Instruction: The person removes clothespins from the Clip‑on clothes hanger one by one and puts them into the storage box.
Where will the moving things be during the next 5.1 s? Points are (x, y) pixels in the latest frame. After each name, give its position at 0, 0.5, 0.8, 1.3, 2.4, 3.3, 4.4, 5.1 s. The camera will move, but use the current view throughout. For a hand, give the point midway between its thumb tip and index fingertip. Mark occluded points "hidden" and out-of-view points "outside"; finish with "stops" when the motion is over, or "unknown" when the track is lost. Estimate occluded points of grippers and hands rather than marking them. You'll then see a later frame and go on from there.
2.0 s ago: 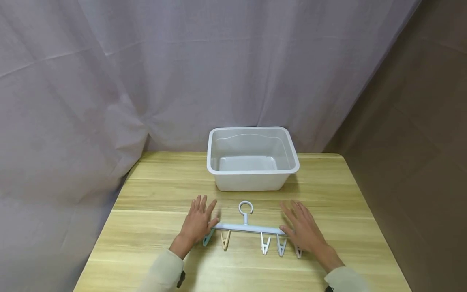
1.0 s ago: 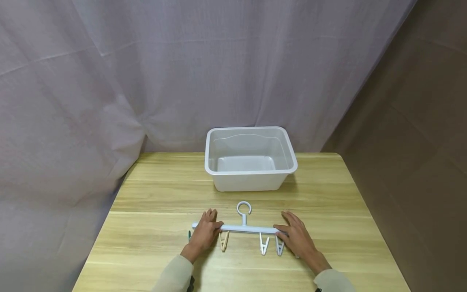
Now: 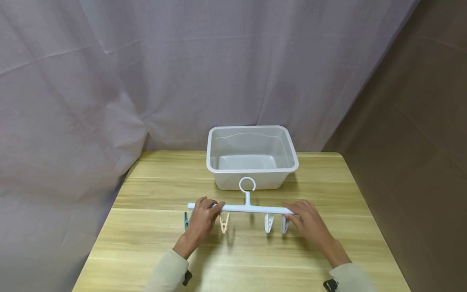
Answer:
pale blue clip hanger: (248, 208) (249, 200) (249, 199) (248, 192) (245, 189) (245, 190) (242, 187) (238, 189)
grey-blue clothespin: (285, 225) (287, 208) (287, 205) (286, 195) (284, 190) (284, 191) (282, 187) (277, 189)
white clothespin: (269, 223) (271, 208) (271, 205) (269, 197) (267, 193) (267, 195) (265, 191) (260, 193)
left hand: (232, 207) (234, 201) (235, 201) (233, 195) (229, 193) (230, 195) (228, 193) (223, 194)
right hand: (291, 209) (295, 199) (295, 199) (306, 184) (311, 188) (314, 188) (317, 186) (315, 179)

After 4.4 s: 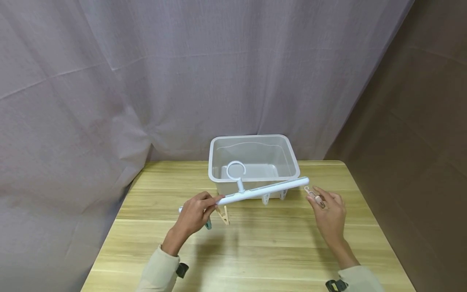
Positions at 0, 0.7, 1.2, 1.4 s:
pale blue clip hanger: (243, 195) (239, 197) (237, 201) (237, 203)
pale pink clothespin: (315, 196) (315, 188) (294, 169) (285, 168)
grey-blue clothespin: (283, 195) (278, 196) (275, 202) (274, 204)
white clothespin: (266, 199) (261, 201) (258, 206) (258, 207)
right hand: (318, 193) (317, 186) (297, 169) (291, 168)

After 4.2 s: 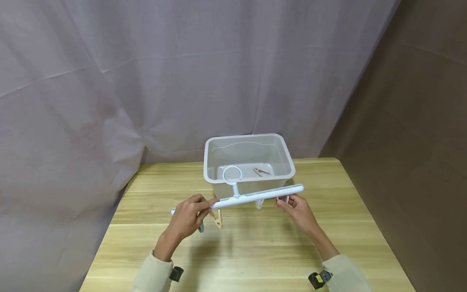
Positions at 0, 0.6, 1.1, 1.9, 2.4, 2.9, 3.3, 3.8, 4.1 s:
grey-blue clothespin: (283, 200) (285, 199) (285, 199) (286, 199) (285, 200) (284, 200) (284, 199) (304, 190) (305, 170)
right hand: (284, 200) (284, 200) (286, 196) (284, 199) (286, 195) (285, 195) (287, 198) (305, 187) (308, 170)

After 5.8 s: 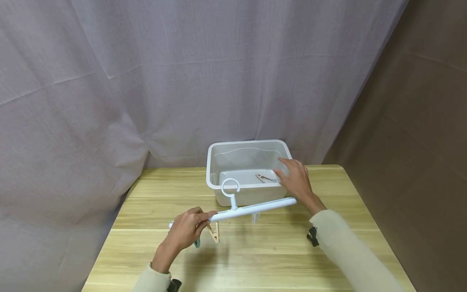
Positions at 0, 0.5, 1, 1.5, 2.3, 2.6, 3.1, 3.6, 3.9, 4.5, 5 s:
white clothespin: (255, 217) (256, 213) (258, 214) (262, 215) (268, 212) (268, 211) (269, 212) (271, 213) (270, 213) (272, 213) (296, 205)
right hand: (284, 164) (284, 196) (272, 216) (268, 212) (268, 214) (269, 214) (271, 214) (273, 210) (273, 210) (277, 211) (299, 203)

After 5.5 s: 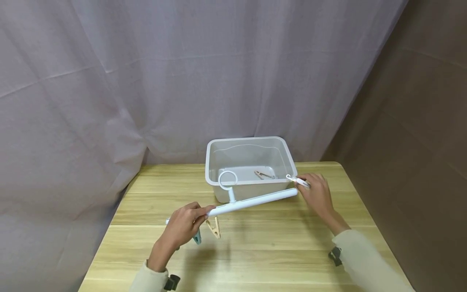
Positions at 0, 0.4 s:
white clothespin: (298, 181) (285, 167)
right hand: (303, 180) (290, 166)

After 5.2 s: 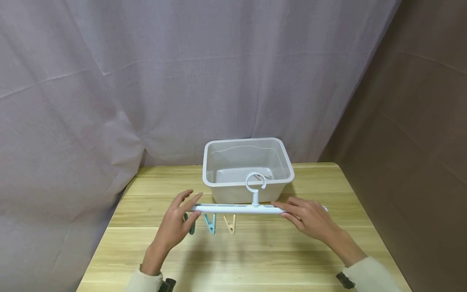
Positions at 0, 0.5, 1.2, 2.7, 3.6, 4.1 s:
pale blue clip hanger: (255, 209) (261, 206) (264, 205) (262, 203) (265, 201) (266, 204)
dark teal clothespin: (192, 225) (194, 219) (195, 218) (198, 207) (193, 209) (196, 193)
left hand: (210, 203) (200, 198) (202, 207) (210, 204) (205, 209) (209, 192)
right hand: (284, 209) (289, 206) (293, 205) (291, 204) (294, 204) (296, 206)

